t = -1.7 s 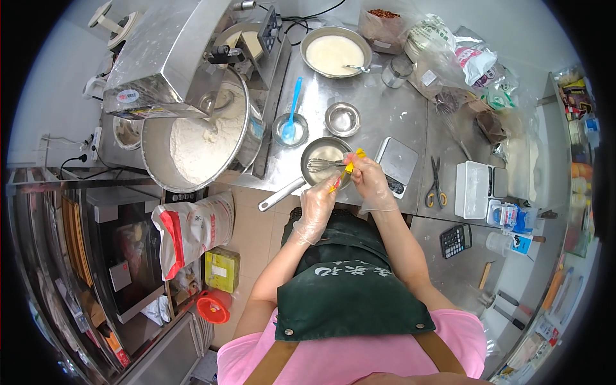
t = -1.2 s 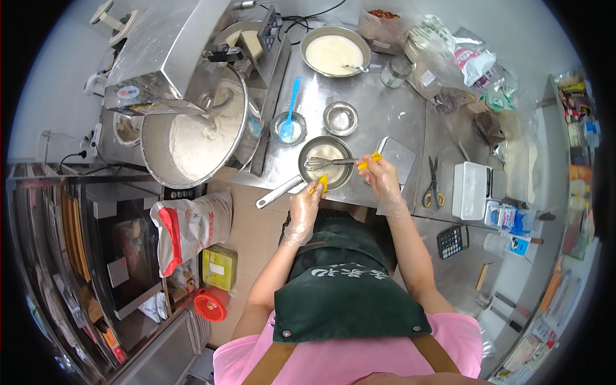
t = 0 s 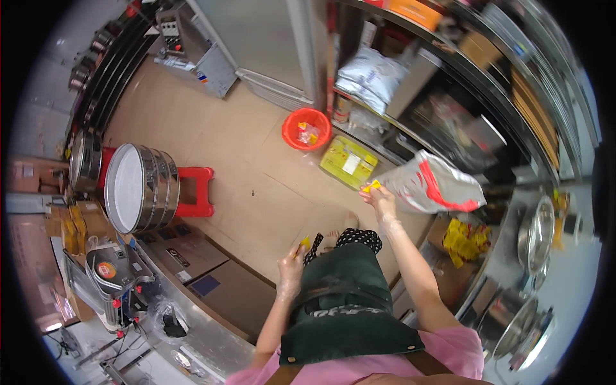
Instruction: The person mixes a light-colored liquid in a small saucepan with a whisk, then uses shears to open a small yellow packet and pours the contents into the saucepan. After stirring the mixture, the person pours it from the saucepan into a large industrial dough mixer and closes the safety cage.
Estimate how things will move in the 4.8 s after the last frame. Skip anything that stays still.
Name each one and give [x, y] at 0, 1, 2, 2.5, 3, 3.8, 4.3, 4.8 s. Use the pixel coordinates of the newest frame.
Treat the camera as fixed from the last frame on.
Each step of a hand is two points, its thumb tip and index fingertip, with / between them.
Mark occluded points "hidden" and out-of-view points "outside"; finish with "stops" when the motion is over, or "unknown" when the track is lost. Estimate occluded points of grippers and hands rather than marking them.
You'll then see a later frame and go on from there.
small yellow packet: [372, 187] [310, 127] stops
small yellow packet: [306, 243] [304, 188] [428, 354] [428, 364] [436, 361] stops
left hand: [304, 249]/[302, 248] [300, 192]/[302, 191] [432, 359]/[433, 357] [434, 352]/[439, 348] [442, 350]/[446, 349] [431, 355]/[432, 357] [431, 356]/[433, 358] [432, 355]/[440, 354]
right hand: [370, 189]/[366, 185] [329, 185]/[326, 184] [422, 358]/[424, 353] [423, 371]/[425, 368] stops

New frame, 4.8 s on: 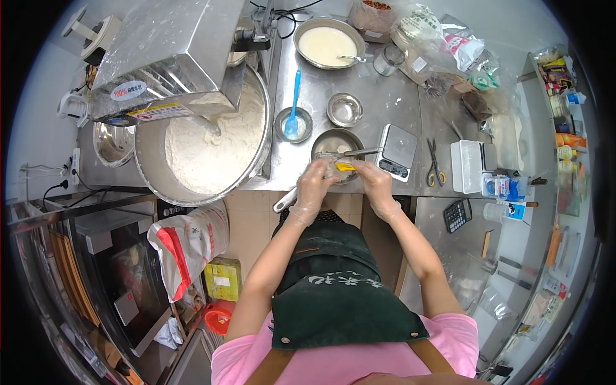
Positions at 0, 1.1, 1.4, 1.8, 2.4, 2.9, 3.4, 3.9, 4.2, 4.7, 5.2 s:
metal whisk: [348, 154] [348, 154] [348, 154] [348, 154] [348, 154] [348, 154] [348, 154] [348, 154] [348, 154] [345, 153] [345, 177]
small yellow packet: [345, 167] [353, 169] [355, 168] [358, 169] [309, 209] [236, 320] [219, 323] hidden hidden hidden hidden
left hand: [334, 176]/[329, 163] [311, 182]/[303, 166] [308, 178]/[300, 163] [317, 175]/[306, 163] [301, 225]/[297, 219] [234, 321]/[236, 319] [232, 330]/[237, 328] [246, 282]/[247, 278] [272, 241]/[270, 237] [302, 196]/[293, 184] [306, 195]/[301, 182]
right hand: [362, 171]/[356, 167] [371, 178]/[366, 173] [373, 175]/[370, 173] [373, 173]/[371, 173] [313, 223]/[312, 227] [278, 253]/[279, 253] [262, 272]/[264, 271] [323, 228]/[323, 229] [387, 148]/[389, 145] [353, 158]/[351, 155] [349, 191]/[346, 185]

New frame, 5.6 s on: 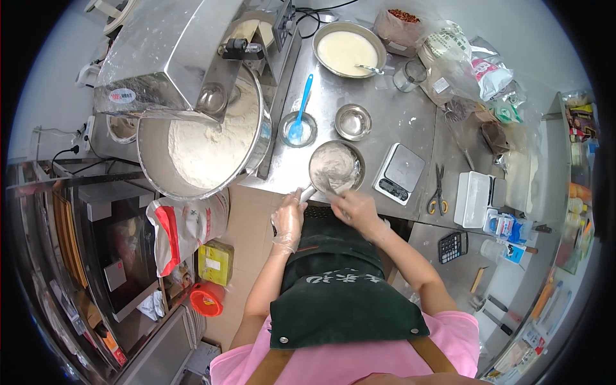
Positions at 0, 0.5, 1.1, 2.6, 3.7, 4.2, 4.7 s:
metal whisk: [335, 192] [339, 176] [346, 176] [350, 177] [356, 182] [332, 198] [349, 167]
right hand: [338, 203]/[336, 194] [350, 184]/[348, 178] [341, 197]/[341, 189] [346, 197]/[347, 193] [362, 189]/[361, 183] [341, 202]/[343, 198] [352, 175]/[352, 170]

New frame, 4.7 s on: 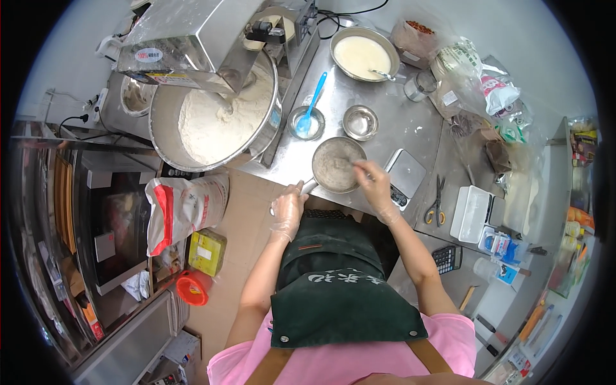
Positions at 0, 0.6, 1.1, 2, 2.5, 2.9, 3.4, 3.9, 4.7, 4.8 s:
metal whisk: [352, 165] [355, 175] [350, 170] [346, 186] [351, 178] [355, 176] [345, 169] [335, 177] [345, 165] [355, 152]
right hand: [354, 173]/[354, 168] [355, 191]/[355, 187] [347, 192]/[351, 186] [347, 191]/[347, 186] [354, 187]/[353, 182] [358, 187]/[354, 181] [343, 174]/[340, 167] [338, 180]/[332, 174] [351, 164]/[348, 161] [356, 163]/[354, 160]

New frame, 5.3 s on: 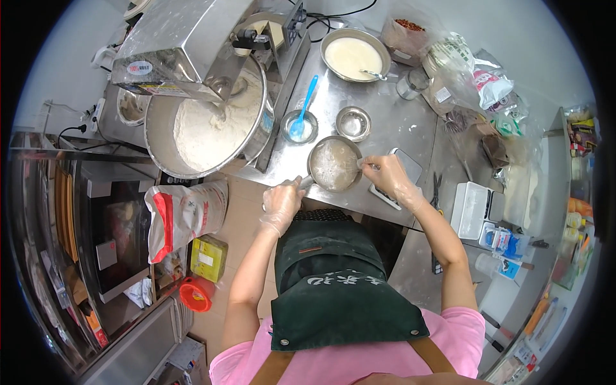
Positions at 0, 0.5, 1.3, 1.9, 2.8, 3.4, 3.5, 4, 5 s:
metal whisk: [357, 165] [359, 163] [356, 191] [350, 192] [331, 192] [339, 164] [341, 184] [353, 163] [332, 181]
right hand: [364, 166]/[361, 159] [362, 167]/[360, 161] [374, 190]/[371, 183] [358, 203]/[354, 193] [334, 199]/[328, 192] [341, 179]/[341, 175] [339, 193]/[338, 187] [368, 168]/[361, 168] [334, 195]/[337, 193]

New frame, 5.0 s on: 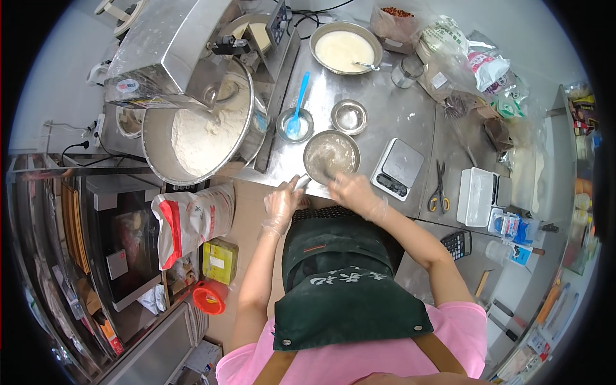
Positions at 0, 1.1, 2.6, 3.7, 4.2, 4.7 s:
metal whisk: [332, 176] [345, 161] [348, 145] [356, 148] [352, 152] [341, 181]
right hand: [335, 190]/[338, 188] [345, 163]/[345, 157] [353, 156]/[351, 149] [359, 155]/[359, 149] [360, 159]/[357, 158] [340, 189]/[342, 188]

